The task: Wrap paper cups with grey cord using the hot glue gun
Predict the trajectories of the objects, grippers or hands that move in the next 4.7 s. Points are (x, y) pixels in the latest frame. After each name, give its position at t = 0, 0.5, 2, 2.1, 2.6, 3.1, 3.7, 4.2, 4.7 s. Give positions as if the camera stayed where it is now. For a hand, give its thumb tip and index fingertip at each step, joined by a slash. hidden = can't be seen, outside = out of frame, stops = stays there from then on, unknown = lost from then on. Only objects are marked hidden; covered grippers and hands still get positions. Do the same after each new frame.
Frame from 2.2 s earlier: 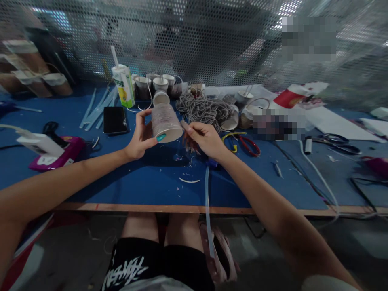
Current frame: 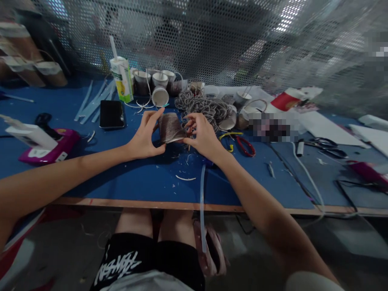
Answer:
cord-wrapped paper cup: (172, 128) (167, 125) (160, 115) (160, 116) stops
blue hot glue gun: (210, 162) (210, 162) hidden (244, 127) (205, 128) (201, 129) (203, 129) (206, 128) (209, 127)
grey cord: (187, 133) (182, 134) (178, 132) stops
left hand: (175, 151)/(172, 111) (172, 146)/(169, 112) (174, 135)/(157, 103) (173, 136)/(159, 104) (173, 139)/(163, 105) (173, 139)/(165, 105) (174, 139)/(164, 106) (172, 139)/(163, 107) (173, 139)/(161, 108)
right hand: (184, 142)/(188, 122) (187, 140)/(190, 140) unknown

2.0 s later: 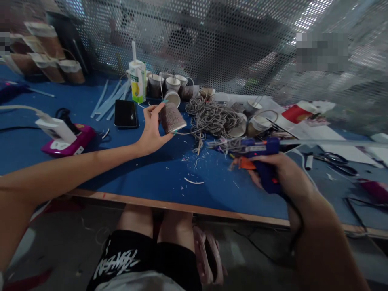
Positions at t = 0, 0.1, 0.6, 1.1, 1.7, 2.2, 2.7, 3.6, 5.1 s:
blue hot glue gun: hidden (261, 139) (221, 135) (216, 136) (217, 135) (219, 135) (222, 134) (225, 133) (233, 146)

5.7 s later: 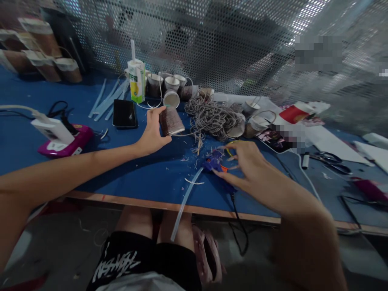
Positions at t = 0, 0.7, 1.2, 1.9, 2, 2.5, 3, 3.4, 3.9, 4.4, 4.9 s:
grey cord: (191, 134) (193, 134) (195, 131) (197, 129) (197, 129) (198, 129) (197, 129) (197, 130) (197, 130) (197, 129) (199, 125)
left hand: (178, 141)/(172, 111) (182, 143)/(174, 110) (185, 147)/(181, 111) (185, 146)/(179, 111) (185, 145)/(177, 109) (185, 146)/(179, 111) (183, 145)/(178, 112) (181, 145)/(176, 112) (178, 145)/(172, 112) stops
right hand: (222, 172)/(228, 157) (193, 138)/(200, 149) (196, 133)/(200, 140) (199, 128)/(203, 138) (199, 130)/(203, 138) (199, 128)/(203, 138) (199, 130)/(202, 140) (198, 131)/(201, 140) (197, 131)/(202, 141) (197, 132)/(201, 142) (201, 125)/(200, 131)

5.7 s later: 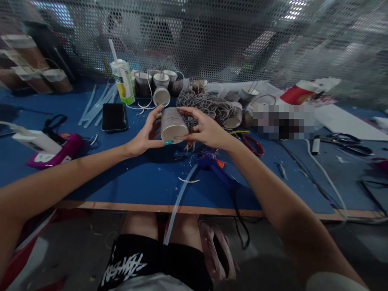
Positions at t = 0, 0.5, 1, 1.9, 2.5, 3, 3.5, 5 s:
cord-wrapped paper cup: (173, 125) (173, 128) (169, 125) (167, 122) (167, 127) (166, 130) (165, 131) (171, 137)
grey cord: (191, 129) (191, 129) (189, 129) (185, 125) (181, 126) (180, 129) (182, 127) (184, 124)
left hand: (173, 149)/(170, 108) (177, 149)/(174, 115) (176, 144)/(168, 113) (172, 142)/(164, 112) (172, 130)/(162, 113) (177, 136)/(173, 121) (173, 137)/(170, 123) (173, 146)/(178, 127)
right hand: (185, 142)/(181, 111) (182, 144)/(176, 117) (185, 142)/(187, 122) (189, 128)/(196, 135) (183, 127)/(190, 137) (184, 132)/(189, 140) (188, 129)/(194, 137) (221, 124)/(228, 125)

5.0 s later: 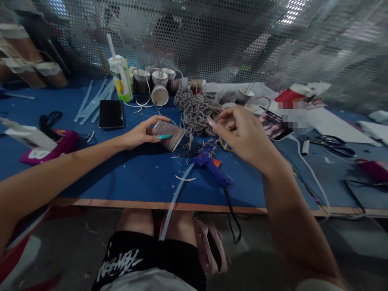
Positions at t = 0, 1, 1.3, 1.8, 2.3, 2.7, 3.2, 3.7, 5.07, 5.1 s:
cord-wrapped paper cup: (169, 135) (154, 113) (155, 113) (158, 115) stops
blue hot glue gun: (213, 168) (236, 152) (237, 111) (218, 118) (218, 118) (218, 118) (217, 119) stops
left hand: (170, 145)/(176, 126) (167, 123)/(156, 106) (166, 124)/(157, 107) (165, 131)/(159, 109) stops
right hand: (218, 124)/(225, 125) (232, 166)/(235, 173) (215, 117)/(219, 130) (202, 125)/(210, 135) (201, 127)/(211, 135) (201, 127)/(214, 138) (199, 127)/(213, 135) (199, 126)/(213, 136) (198, 132)/(214, 138) (198, 131)/(214, 138)

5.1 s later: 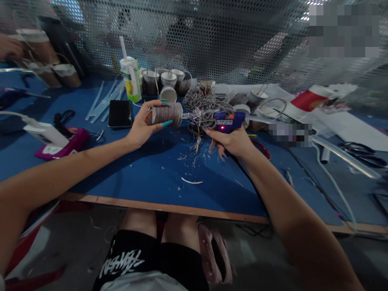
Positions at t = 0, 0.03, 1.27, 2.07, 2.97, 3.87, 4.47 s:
cord-wrapped paper cup: (167, 115) (167, 115) (166, 114) (165, 112) (170, 119) stops
blue hot glue gun: (226, 123) (226, 123) hidden (206, 166) stops
grey cord: (190, 124) (190, 124) (190, 124) (190, 124) (197, 107) (190, 106) (189, 107)
left hand: (173, 132)/(167, 109) (173, 132)/(167, 109) (172, 126)/(166, 107) (167, 118)/(163, 100) (170, 122)/(169, 103) (173, 129)/(172, 106) (174, 132)/(173, 110)

